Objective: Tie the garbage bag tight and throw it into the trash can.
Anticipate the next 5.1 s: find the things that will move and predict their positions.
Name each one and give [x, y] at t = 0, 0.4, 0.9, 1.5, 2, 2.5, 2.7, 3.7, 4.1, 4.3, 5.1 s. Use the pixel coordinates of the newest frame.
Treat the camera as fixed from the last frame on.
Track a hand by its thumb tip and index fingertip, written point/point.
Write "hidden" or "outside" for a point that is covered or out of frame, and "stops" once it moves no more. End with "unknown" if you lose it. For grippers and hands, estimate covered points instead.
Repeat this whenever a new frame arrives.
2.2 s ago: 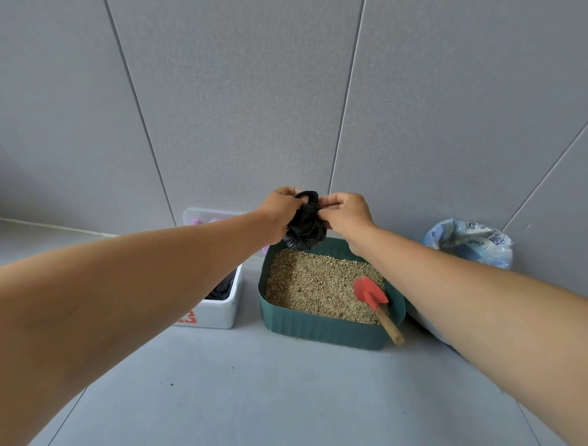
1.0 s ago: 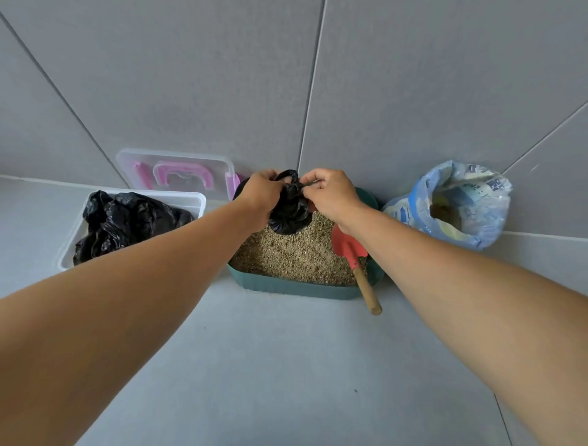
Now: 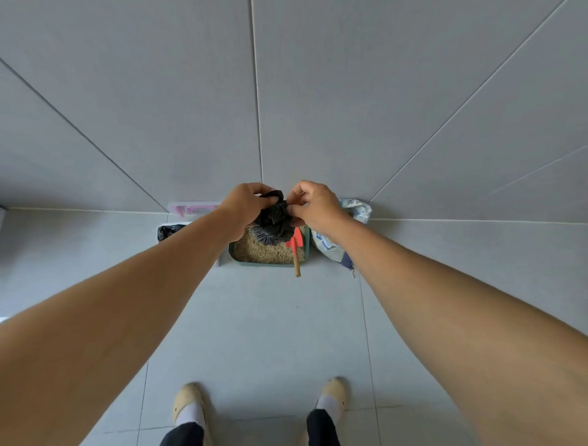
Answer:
small black garbage bag: [274, 220] [337, 210] outside outside outside outside outside outside outside outside outside
left hand: [278, 199]/[280, 196] [352, 168]/[354, 162] outside outside outside unknown
right hand: [288, 210]/[289, 203] [369, 194]/[377, 180] outside outside unknown

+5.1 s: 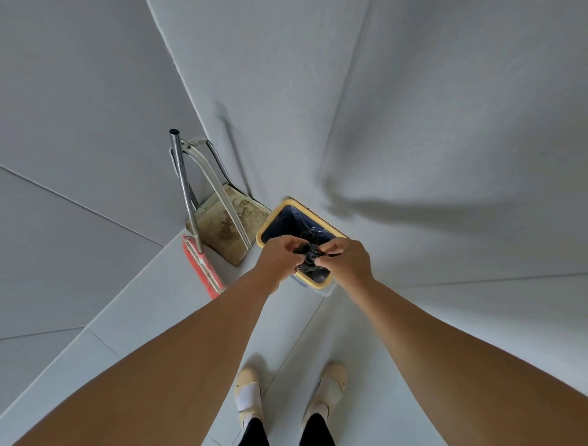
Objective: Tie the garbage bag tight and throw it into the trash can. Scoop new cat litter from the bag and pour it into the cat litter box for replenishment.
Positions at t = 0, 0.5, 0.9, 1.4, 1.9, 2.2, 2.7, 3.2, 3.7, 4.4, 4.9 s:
left hand: [300, 259]/[307, 245] [297, 237]/[300, 228] [277, 247]/[283, 242] [113, 377]/[136, 367] outside unknown
right hand: [317, 260]/[320, 250] [321, 238]/[317, 234] [307, 250]/[302, 249] [210, 383]/[198, 398] outside outside unknown

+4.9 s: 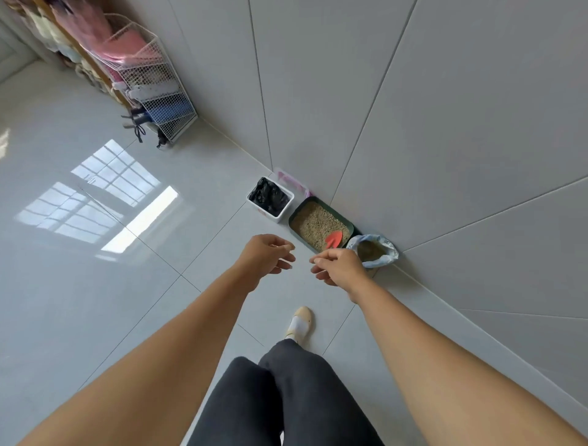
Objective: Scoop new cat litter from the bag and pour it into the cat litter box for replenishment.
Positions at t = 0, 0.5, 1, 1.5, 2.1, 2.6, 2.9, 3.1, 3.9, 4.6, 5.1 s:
red trowel with wooden handle: [332, 244] [332, 244] [332, 244] [332, 244] [332, 244] [332, 244] [332, 244] [332, 244] [335, 234] [384, 253] [375, 252]
left hand: [287, 246]/[292, 250] [280, 194]/[282, 199] [280, 192]/[281, 196] [297, 223]/[298, 226] [301, 237]/[303, 240] [313, 235]/[314, 236] [322, 233]/[322, 235] [327, 233]/[327, 233] [331, 220]/[331, 222] [354, 238]/[353, 238] [357, 245]/[358, 239]
right hand: [320, 260]/[312, 261] [306, 211]/[302, 211] [294, 213]/[291, 214] [303, 238]/[300, 239] [307, 245]/[307, 249] [317, 237]/[318, 238] [325, 239]/[324, 241] [326, 243]/[324, 244] [328, 234]/[329, 235] [383, 246]/[383, 253] [370, 250]/[370, 254]

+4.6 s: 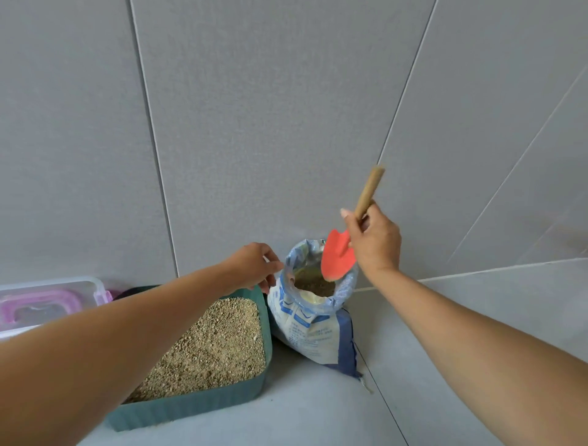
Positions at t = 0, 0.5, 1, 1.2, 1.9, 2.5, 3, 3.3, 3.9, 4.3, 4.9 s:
red trowel with wooden handle: [352, 230] [328, 264] [341, 264] [335, 268] [332, 276] [334, 279] [365, 272] [369, 255] [264, 251] [219, 267] [273, 245]
left hand: [281, 263]/[277, 267] [296, 275]/[286, 269] [289, 282]/[287, 282] [290, 282]/[288, 280] [288, 283]/[288, 275] [289, 281]/[288, 274] [290, 278]/[285, 273] [271, 263]/[270, 268] [154, 252]/[153, 256] [141, 251]/[142, 256] [158, 257]/[158, 261]
right hand: [344, 209]/[357, 222] [320, 264]/[327, 270] [340, 253]/[343, 266] [336, 256]/[336, 269] [334, 267]/[332, 274] [333, 274]/[326, 277] [370, 268]/[369, 268] [379, 251]/[380, 251] [272, 246]/[271, 244] [227, 263]/[222, 263] [285, 233]/[280, 238]

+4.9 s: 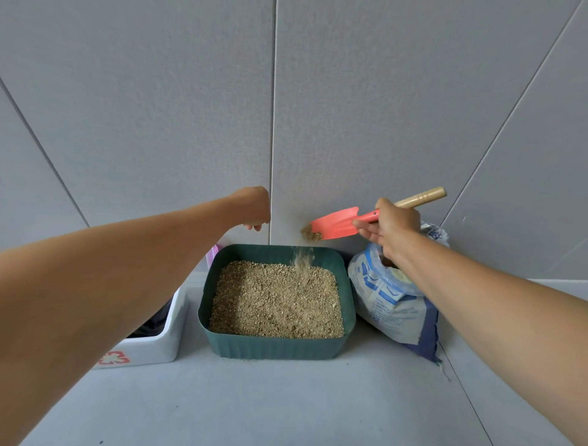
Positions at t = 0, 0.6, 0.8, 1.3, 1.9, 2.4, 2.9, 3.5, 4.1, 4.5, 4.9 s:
red trowel with wooden handle: [369, 217] [392, 206] [431, 202] [431, 237] [429, 250] [433, 258] [425, 265] [454, 259] [423, 218] [410, 216] [391, 216]
left hand: [263, 218]/[262, 221] [285, 222]/[284, 225] [301, 228]/[299, 233] [384, 240]/[376, 250] [376, 269]/[376, 269] [373, 270]/[375, 272] [373, 274]/[375, 274] [393, 257]/[373, 263] [310, 213]/[301, 226] [283, 212]/[276, 225] [280, 211]/[275, 224]
right hand: [381, 207]/[375, 211] [400, 192]/[395, 202] [443, 189]/[436, 198] [429, 224]/[433, 240] [428, 237]/[428, 246] [437, 245]/[436, 254] [430, 255]/[428, 261] [466, 256]/[464, 256] [432, 218]/[434, 216] [419, 212]/[416, 212] [398, 212]/[394, 213]

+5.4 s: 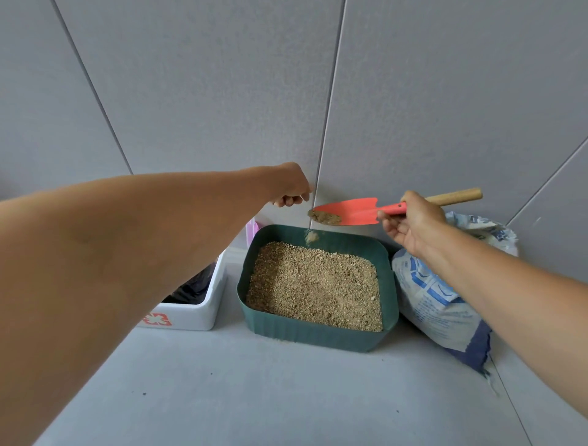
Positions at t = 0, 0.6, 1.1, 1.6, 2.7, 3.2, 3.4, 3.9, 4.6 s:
red trowel with wooden handle: [393, 209] [430, 208] [438, 205] [587, 205] [468, 246] [534, 255] [576, 243] [488, 203] [460, 191]
left hand: [305, 192]/[304, 203] [301, 193]/[299, 203] [325, 202]/[318, 213] [402, 227]/[393, 234] [427, 262]/[428, 261] [452, 254]/[438, 253] [438, 223]/[419, 242] [346, 179]/[341, 196] [309, 182]/[306, 189]
right hand: [400, 207]/[395, 207] [436, 203]/[439, 202] [451, 194]/[444, 199] outside [467, 235]/[456, 244] [555, 252]/[534, 252] outside/[561, 237] [494, 203]/[474, 200] [468, 179]/[445, 189]

